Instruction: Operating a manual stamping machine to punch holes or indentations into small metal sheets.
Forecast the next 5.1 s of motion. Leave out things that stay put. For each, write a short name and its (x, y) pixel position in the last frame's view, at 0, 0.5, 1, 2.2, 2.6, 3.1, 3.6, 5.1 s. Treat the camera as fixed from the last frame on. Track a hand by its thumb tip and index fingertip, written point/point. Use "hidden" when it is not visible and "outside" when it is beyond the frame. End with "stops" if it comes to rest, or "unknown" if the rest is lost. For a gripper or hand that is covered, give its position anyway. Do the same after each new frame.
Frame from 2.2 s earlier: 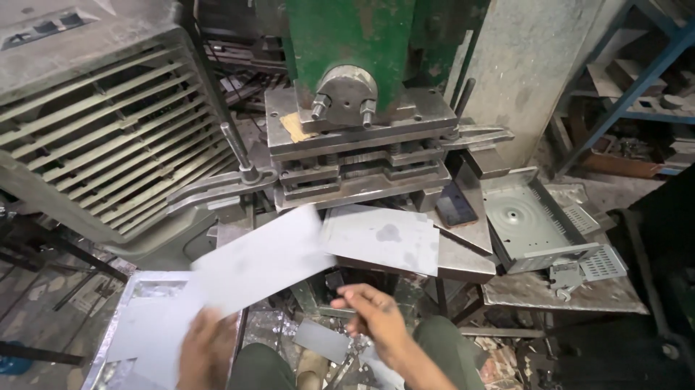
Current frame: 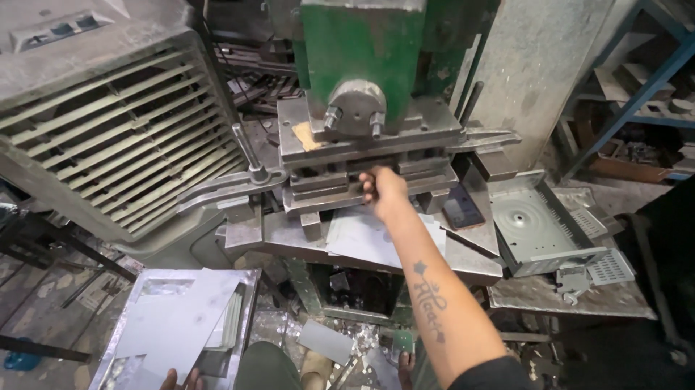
grey rectangular metal sheet: hidden (381, 264) (379, 237) (379, 237) (379, 237) (379, 237) (379, 237) hidden
grey rectangular metal sheet: hidden hidden (211, 289) (366, 168) (367, 170) (366, 168) (364, 166) (387, 236)
right hand: (372, 172)/(367, 173) (371, 290)/(368, 292) (362, 288)/(351, 296) (353, 173)/(347, 178) (370, 173)/(362, 177) (369, 176)/(361, 174) (366, 189)/(361, 186) (380, 250)/(376, 253)

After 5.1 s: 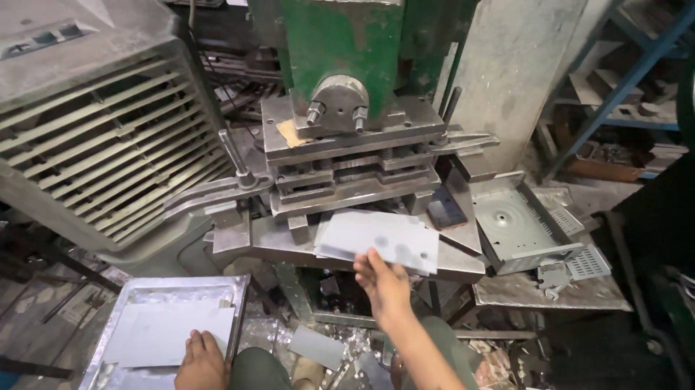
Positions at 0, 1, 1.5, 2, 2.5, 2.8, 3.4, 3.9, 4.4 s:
grey rectangular metal sheet: (172, 335) (347, 194) (368, 174) (360, 174) (359, 172) (360, 171) (360, 167) (362, 165) (364, 256)
left hand: (225, 359)/(202, 332) (286, 200)/(299, 205) (258, 305)/(269, 302) (262, 340)/(271, 335) stops
right hand: (374, 253)/(370, 257) (338, 211)/(331, 215) (359, 182)/(353, 180) (349, 179)/(347, 181) (366, 177)/(358, 181) (365, 177)/(358, 181) (366, 178)/(356, 181) (357, 170)/(350, 174) (372, 278)/(370, 274)

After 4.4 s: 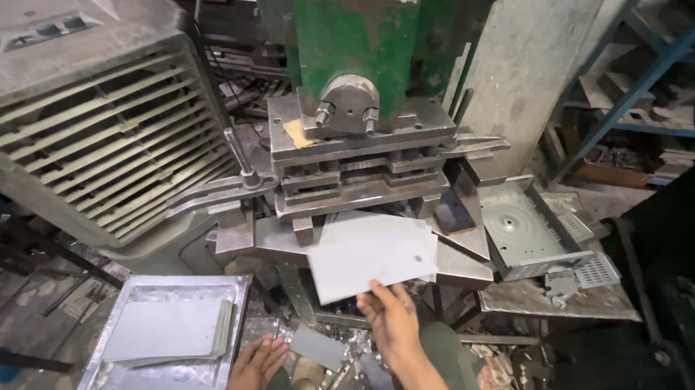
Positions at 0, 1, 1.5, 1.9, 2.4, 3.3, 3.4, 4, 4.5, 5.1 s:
grey rectangular metal sheet: (369, 263) (374, 249) (374, 249) (374, 249) (374, 249) (374, 249) (374, 249) hidden hidden hidden
grey rectangular metal sheet: (163, 329) (163, 329) (360, 216) (368, 175) (368, 172) (367, 180) (371, 193) (379, 245) stops
grey rectangular metal sheet: hidden hidden (165, 329) (165, 329) (165, 329) (165, 329) (165, 329) (139, 314) (162, 339) (125, 330)
left hand: (265, 346)/(272, 338) (171, 327)/(160, 319) (295, 228)/(310, 222) (296, 213)/(307, 214) (213, 263)/(209, 270) (228, 352)/(207, 324) (229, 351)/(207, 322) (112, 326)/(110, 318) (140, 372)/outside (54, 366)/(72, 362)
right hand: (375, 284)/(373, 280) (380, 316)/(368, 327) (348, 256)/(340, 251) (349, 183)/(349, 186) (365, 180)/(363, 185) (369, 185)/(364, 185) (372, 205)/(368, 205) (386, 264)/(372, 272) (398, 315)/(384, 328) (390, 324)/(381, 334)

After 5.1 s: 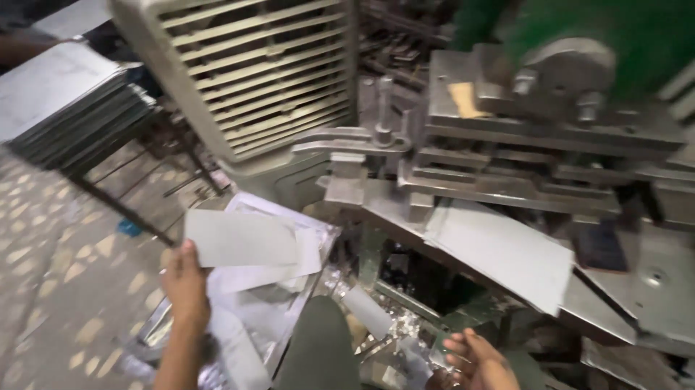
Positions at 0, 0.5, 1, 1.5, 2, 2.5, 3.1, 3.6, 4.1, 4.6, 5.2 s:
grey rectangular metal sheet: (241, 238) (312, 206) (511, 193) (518, 168) (520, 172) (523, 175) (528, 232) (521, 265) stops
grey rectangular metal sheet: (266, 271) (266, 271) (266, 271) (266, 271) (266, 271) (290, 266) (274, 260) (487, 226) (508, 179) (522, 183) (512, 174)
left hand: (187, 246)/(196, 247) (244, 220)/(253, 219) (442, 184)/(448, 189) (327, 263)/(334, 257) (243, 274)/(215, 283) (232, 284)/(238, 289) (213, 286)/(217, 284) (384, 225)/(387, 216) (410, 213)/(416, 212) (306, 259)/(310, 252) (263, 276)/(269, 272)
right hand: (472, 333)/(458, 337) (446, 307)/(432, 307) (501, 207)/(496, 210) (513, 172)/(507, 171) (511, 174)/(503, 176) (515, 174)/(505, 178) (512, 263)/(508, 260) (475, 275)/(469, 256) (493, 181)/(491, 183) (501, 182)/(494, 183) (505, 179)/(501, 181)

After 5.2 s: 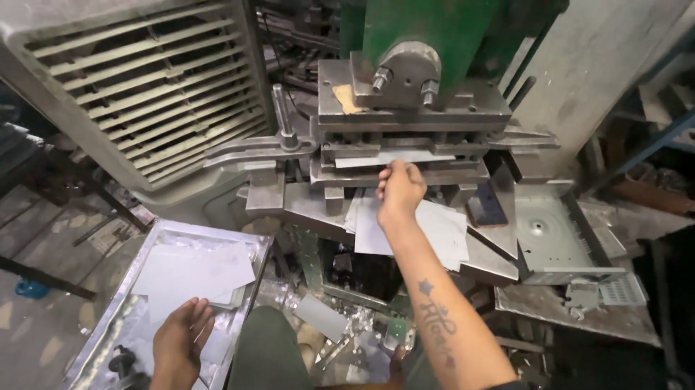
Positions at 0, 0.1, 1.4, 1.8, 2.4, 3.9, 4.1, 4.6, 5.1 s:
grey rectangular metal sheet: (393, 158) (405, 159) hidden (405, 160) (404, 150) (412, 233) stops
grey rectangular metal sheet: (199, 278) (199, 278) (199, 278) (208, 285) (212, 295) (407, 156) (405, 159) (407, 156) (406, 162)
left hand: (188, 305)/(196, 301) (188, 310)/(195, 304) (152, 327)/(156, 323) (158, 324)/(165, 327) (171, 346)/(175, 345) (323, 216)/(330, 213) (269, 253)/(273, 245) (179, 317)/(171, 330) (184, 324)/(188, 321)
right hand: (396, 165)/(392, 166) (391, 165)/(388, 160) (410, 159)/(404, 163) (409, 168)/(404, 164) (405, 154)/(397, 155) (386, 163)/(388, 162) (391, 163)/(391, 163) (407, 160)/(400, 160) (407, 162)/(401, 166)

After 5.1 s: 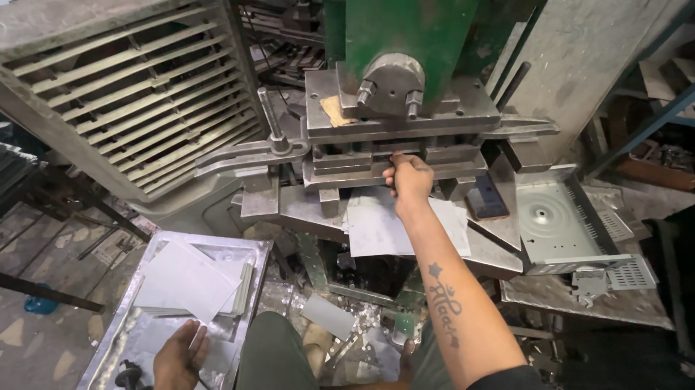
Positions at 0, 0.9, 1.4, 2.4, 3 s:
grey rectangular metal sheet: (397, 155) (408, 225) stops
grey rectangular metal sheet: (189, 280) (147, 289) (330, 273) (388, 158) (399, 149)
left hand: (187, 327)/(192, 325) (98, 339)/(113, 331) (257, 258)/(273, 265) (234, 291)/(245, 287) (234, 302)/(246, 297)
right hand: (400, 155)/(394, 159) (407, 248)/(399, 251) (332, 294)/(329, 286) (402, 166)/(392, 172) (382, 155)/(379, 156)

